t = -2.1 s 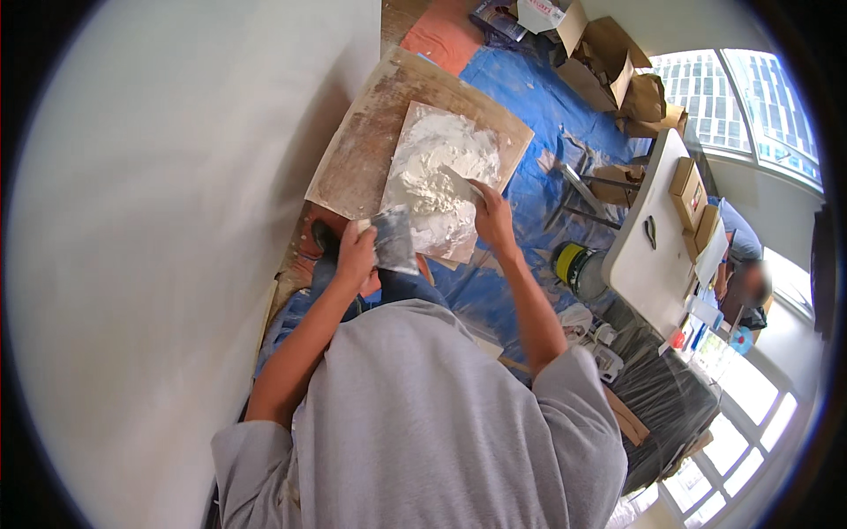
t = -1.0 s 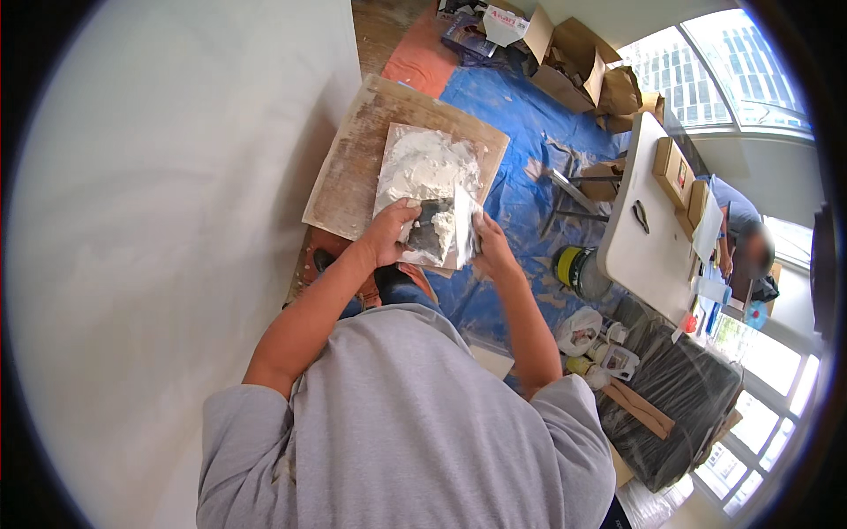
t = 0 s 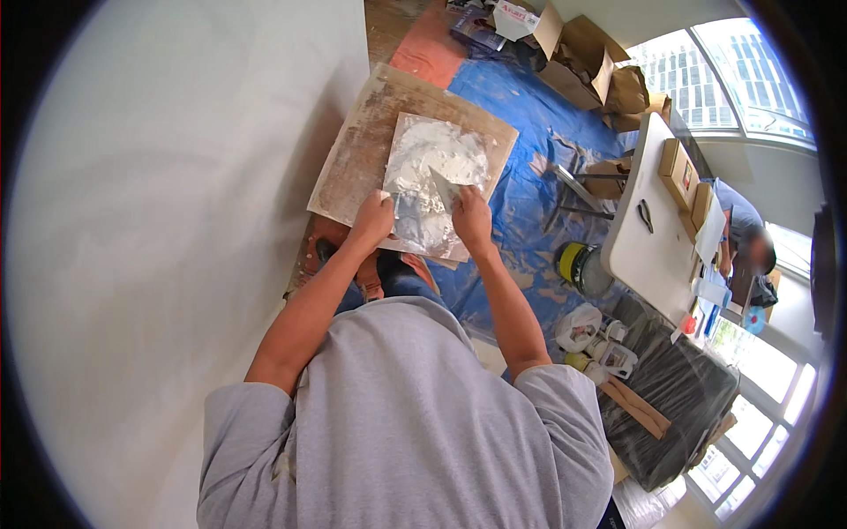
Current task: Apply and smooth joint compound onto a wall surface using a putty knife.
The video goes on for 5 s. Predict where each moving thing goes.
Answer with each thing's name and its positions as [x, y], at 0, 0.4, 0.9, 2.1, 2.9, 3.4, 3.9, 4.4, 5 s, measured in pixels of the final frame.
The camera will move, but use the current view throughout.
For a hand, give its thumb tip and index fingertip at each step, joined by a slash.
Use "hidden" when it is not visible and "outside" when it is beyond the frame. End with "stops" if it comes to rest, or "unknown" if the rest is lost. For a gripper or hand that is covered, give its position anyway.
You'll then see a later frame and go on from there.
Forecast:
wide metal putty knife: [409, 216] [418, 228] [352, 228] [436, 225] [398, 222] [351, 254] [360, 250] [359, 256] [352, 258]
wide metal putty knife: [445, 189] [450, 218] [398, 216] [464, 223] [448, 187] [467, 146] [460, 181] [426, 172] [443, 256]
left hand: [391, 197]/[391, 202] [400, 208]/[409, 208] [333, 222]/[339, 217] [427, 205]/[434, 203] [380, 204]/[383, 206] [331, 242]/[337, 243] [339, 236]/[347, 236] [338, 242]/[344, 242] [336, 243]/[343, 242]
right hand: [458, 198]/[456, 187] [462, 211]/[452, 211] [406, 229]/[403, 222] [474, 215]/[463, 210] [454, 197]/[450, 189] [483, 161]/[475, 152] [477, 183]/[473, 178] [441, 177]/[431, 173] [456, 248]/[458, 248]

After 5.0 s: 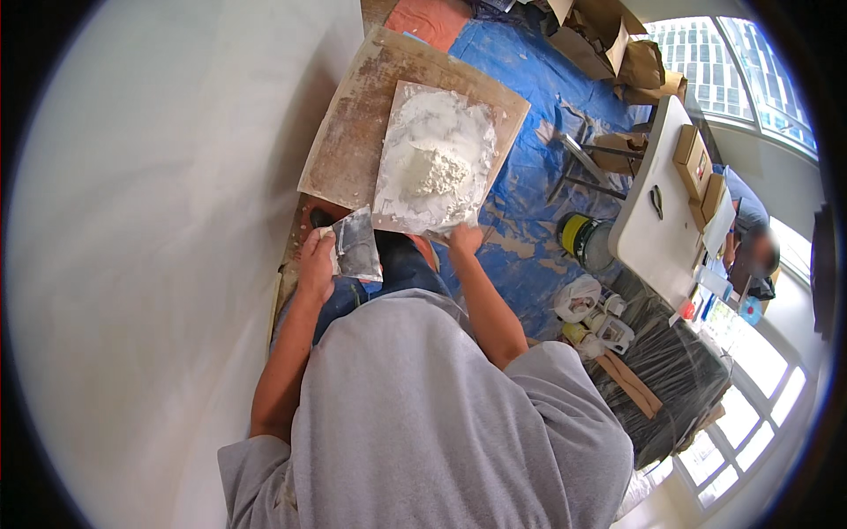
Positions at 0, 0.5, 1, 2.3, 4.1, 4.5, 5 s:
wide metal putty knife: [450, 233] [454, 164] [451, 171] [460, 155] [445, 160] [449, 158] [445, 183]
right hand: [464, 225]/[466, 225] [471, 153]/[470, 154] [461, 185]/[450, 171] [466, 166]/[455, 160] [456, 175]/[443, 163] [461, 168]/[446, 155] [446, 197]/[434, 191]

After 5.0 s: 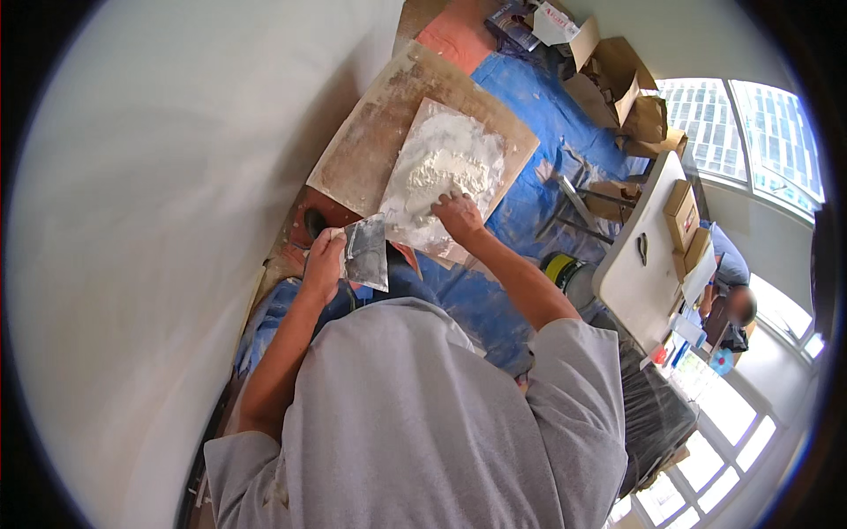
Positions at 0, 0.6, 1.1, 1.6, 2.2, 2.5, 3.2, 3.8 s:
wide metal putty knife: [364, 253] [351, 248] [369, 253] [426, 226] [439, 218] [461, 240] [432, 220] [378, 232]
wide metal putty knife: [445, 200] [435, 173] [432, 192] [469, 232] [501, 228] [499, 214] [465, 216] [476, 236]
left hand: [343, 235]/[350, 234] [330, 235]/[336, 232] [350, 233]/[355, 233] [408, 215]/[415, 216] [428, 197]/[435, 196] [450, 217]/[459, 215] [415, 189]/[412, 190] [369, 223]/[380, 219]
right hand: [444, 213]/[433, 206] [441, 187]/[432, 182] [439, 197]/[429, 191] [475, 253]/[477, 232] [512, 242]/[513, 225] [509, 217]/[501, 204] [477, 225]/[473, 212] [489, 240]/[486, 237]

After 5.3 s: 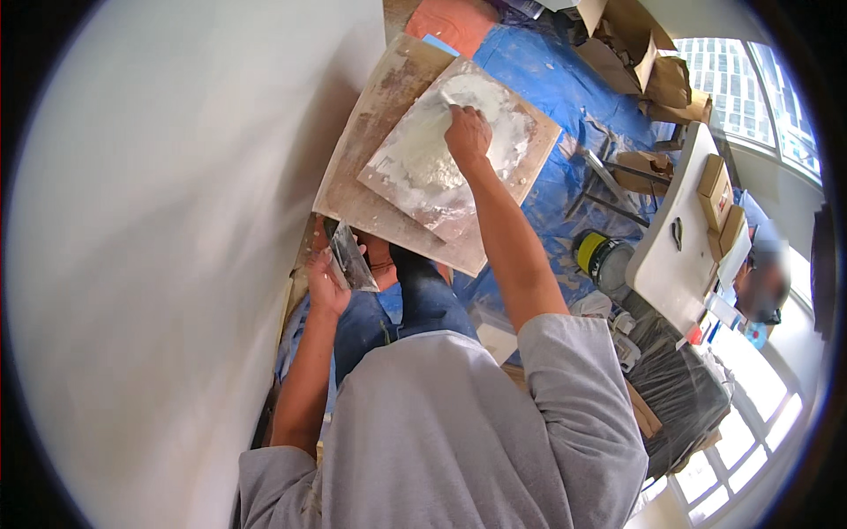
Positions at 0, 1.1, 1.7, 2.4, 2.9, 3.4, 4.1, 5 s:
wide metal putty knife: [349, 258] [424, 215] [422, 190] [415, 222] [459, 203] [439, 202] [357, 269] [367, 264]
wide metal putty knife: [451, 103] [493, 200] [514, 232] [487, 166] [493, 213] [472, 211] [458, 192] [453, 165]
left hand: [329, 251]/[343, 234] [400, 208]/[401, 201] [398, 185]/[399, 178] [395, 209]/[397, 202] [437, 192]/[445, 185] [414, 178]/[409, 174] [336, 262]/[342, 259] [346, 254]/[352, 248]
right hand: [460, 123]/[455, 112] [500, 226]/[499, 202] [527, 253]/[514, 229] [504, 170]/[507, 157] [506, 207]/[490, 208] [492, 234]/[478, 220] [467, 196]/[467, 190] [466, 164]/[470, 160]

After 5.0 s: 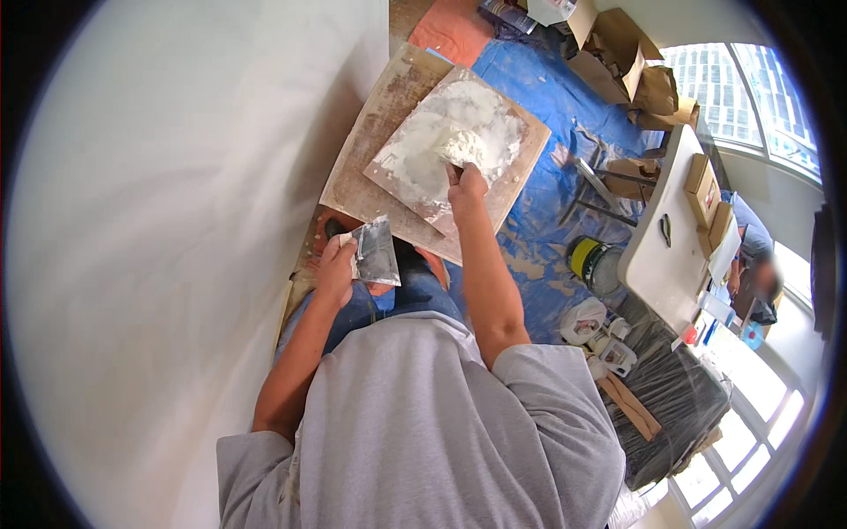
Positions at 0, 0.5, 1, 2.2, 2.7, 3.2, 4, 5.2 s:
wide metal putty knife: [373, 251] [424, 199] [389, 174] [376, 238] [421, 217] [419, 199] [395, 214] [435, 174]
wide metal putty knife: [454, 165] [490, 174] [482, 188] [465, 184] [485, 205] [479, 198] [473, 187] [503, 179]
left hand: [354, 241]/[360, 236] [401, 193]/[404, 189] [366, 176]/[371, 170] [355, 235]/[360, 228] [400, 212]/[403, 206] [412, 212]/[413, 200] [372, 207]/[378, 199] [407, 174]/[409, 163]
right hand: [466, 165]/[469, 161] [496, 195]/[503, 176] [486, 206]/[478, 189] [464, 201]/[455, 186] [493, 221]/[486, 199] [496, 217]/[476, 196] [485, 198]/[471, 187] [511, 205]/[506, 180]

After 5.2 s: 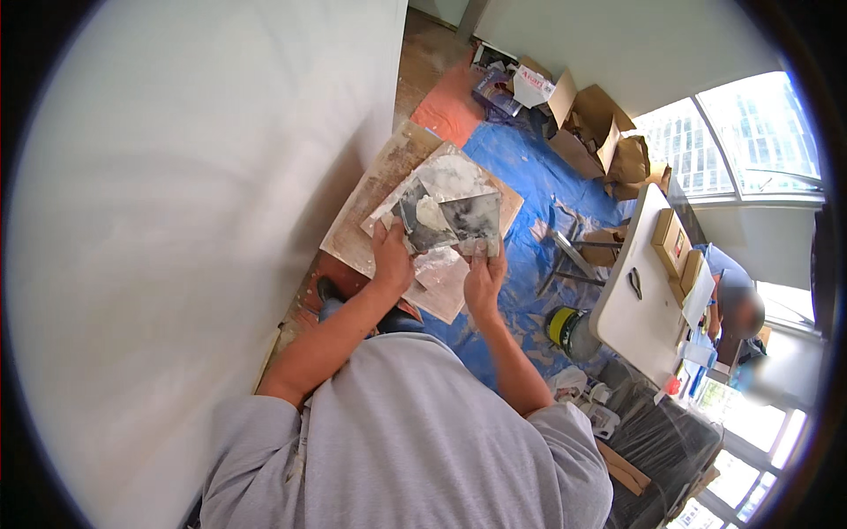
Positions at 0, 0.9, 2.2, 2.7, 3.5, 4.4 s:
wide metal putty knife: [421, 218] [420, 225] [408, 183] [372, 166] [357, 170] [247, 151]
wide metal putty knife: [472, 222] [461, 252] [448, 194] [489, 177] [426, 195] outside
left hand: [399, 216]/[402, 209] [404, 209]/[415, 208] [392, 166]/[421, 172] [333, 144]/[361, 147] [325, 137]/[346, 133] [220, 138]/[235, 126]
right hand: [478, 241]/[475, 224] [479, 248]/[472, 232] [458, 188]/[447, 170] [489, 203]/[494, 186] [471, 219]/[439, 202] outside

